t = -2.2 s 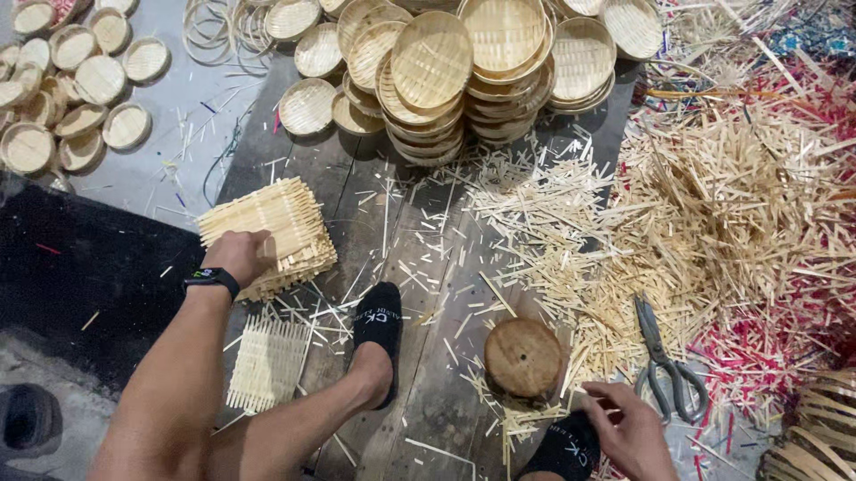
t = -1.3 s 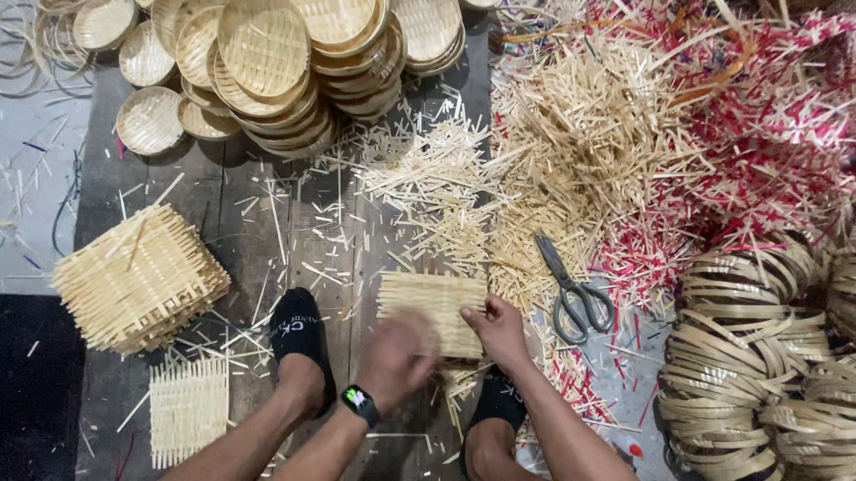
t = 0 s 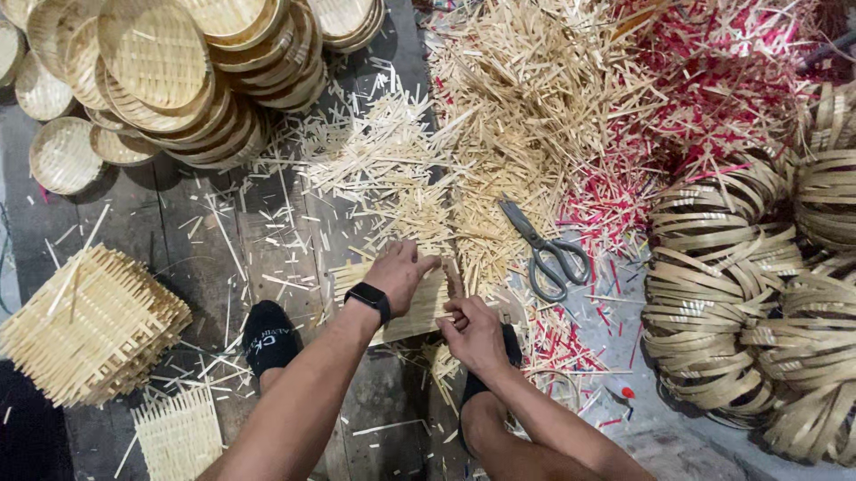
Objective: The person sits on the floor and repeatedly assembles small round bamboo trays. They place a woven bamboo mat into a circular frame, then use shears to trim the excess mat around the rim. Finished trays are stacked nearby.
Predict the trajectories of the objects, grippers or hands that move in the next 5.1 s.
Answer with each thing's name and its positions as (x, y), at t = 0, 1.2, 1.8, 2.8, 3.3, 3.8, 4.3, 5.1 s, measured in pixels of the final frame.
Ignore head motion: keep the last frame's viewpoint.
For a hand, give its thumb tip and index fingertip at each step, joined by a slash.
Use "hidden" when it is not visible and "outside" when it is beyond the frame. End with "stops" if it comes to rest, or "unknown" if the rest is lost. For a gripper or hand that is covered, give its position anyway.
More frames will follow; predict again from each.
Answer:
square woven bamboo mat: (391, 299) (391, 293) (390, 292) (393, 293) (388, 314) (385, 319) (395, 317) (395, 317)
left hand: (404, 287)/(436, 262) (393, 292)/(399, 258) (365, 303)/(359, 292) (399, 335)/(398, 337) (377, 348)/(376, 341) (364, 343)/(369, 339) (372, 360)/(376, 363) (490, 307)/(506, 308)
right hand: (440, 320)/(448, 307) (435, 293)/(450, 272) (432, 290)/(440, 285) (431, 290)/(438, 281) (413, 307)/(429, 299) (408, 314)/(423, 301) (561, 417)/(569, 414) (552, 320)/(564, 311)

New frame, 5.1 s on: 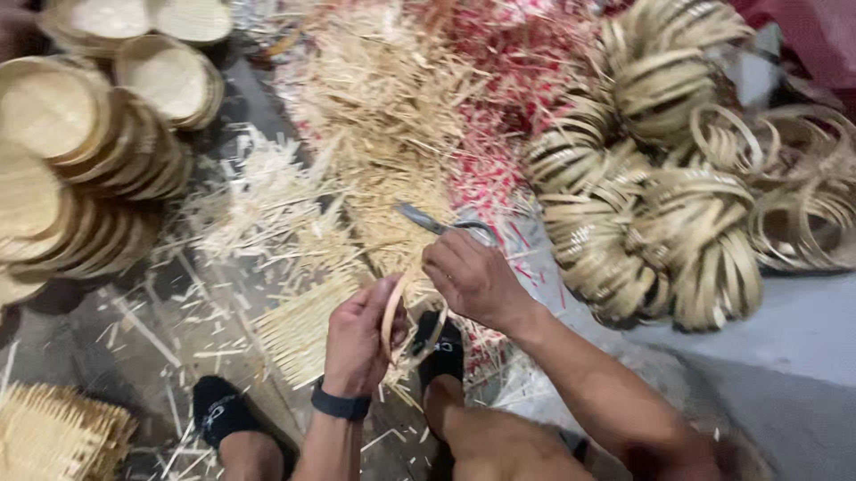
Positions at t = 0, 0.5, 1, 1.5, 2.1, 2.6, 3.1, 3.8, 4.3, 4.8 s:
square woven bamboo mat: (310, 329) (310, 329) (321, 314) stops
round bamboo rim hoop: (415, 314) (360, 299) (393, 267) (402, 257) (355, 317) (326, 377) (265, 308) (313, 297) (333, 302) (329, 303)
left hand: (384, 285)/(404, 282) (339, 308)/(343, 305) (340, 334)/(334, 313) (340, 330)/(328, 313) (316, 302)/(343, 298) (198, 282)/(253, 332) (188, 292)/(210, 304) (249, 287)/(253, 298) (292, 314)/(290, 314) (292, 312)/(286, 311)
right hand: (429, 273)/(431, 261) (387, 283)/(378, 278) (401, 258)/(410, 233) (383, 228)/(382, 227) (329, 322)/(315, 293) (263, 341)/(263, 330) (305, 232)/(301, 264) (341, 261)/(344, 258) (359, 276)/(364, 270) (354, 279)/(360, 271)

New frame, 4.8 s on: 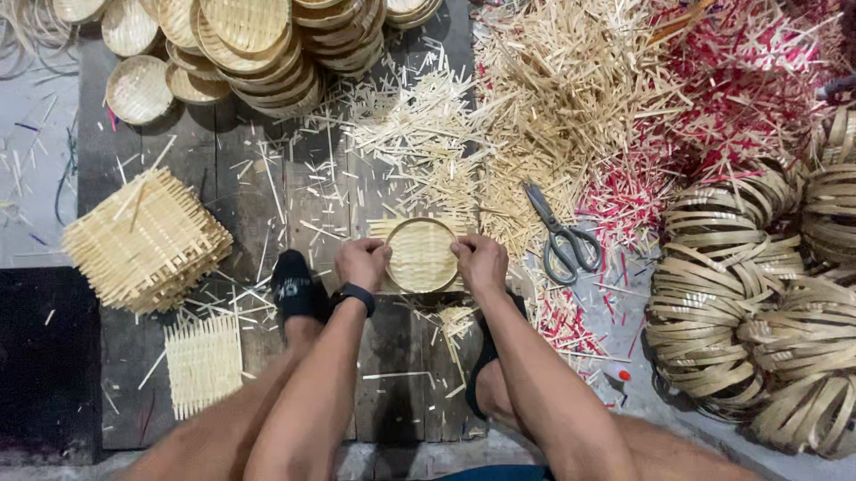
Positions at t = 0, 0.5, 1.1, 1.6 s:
left hand: (387, 246)/(381, 243) (389, 245)/(381, 246) (390, 246)/(382, 242) (430, 220)/(429, 217)
right hand: (454, 246)/(461, 241) (454, 244)/(460, 240) (455, 244)/(459, 241) (422, 285)/(421, 304)

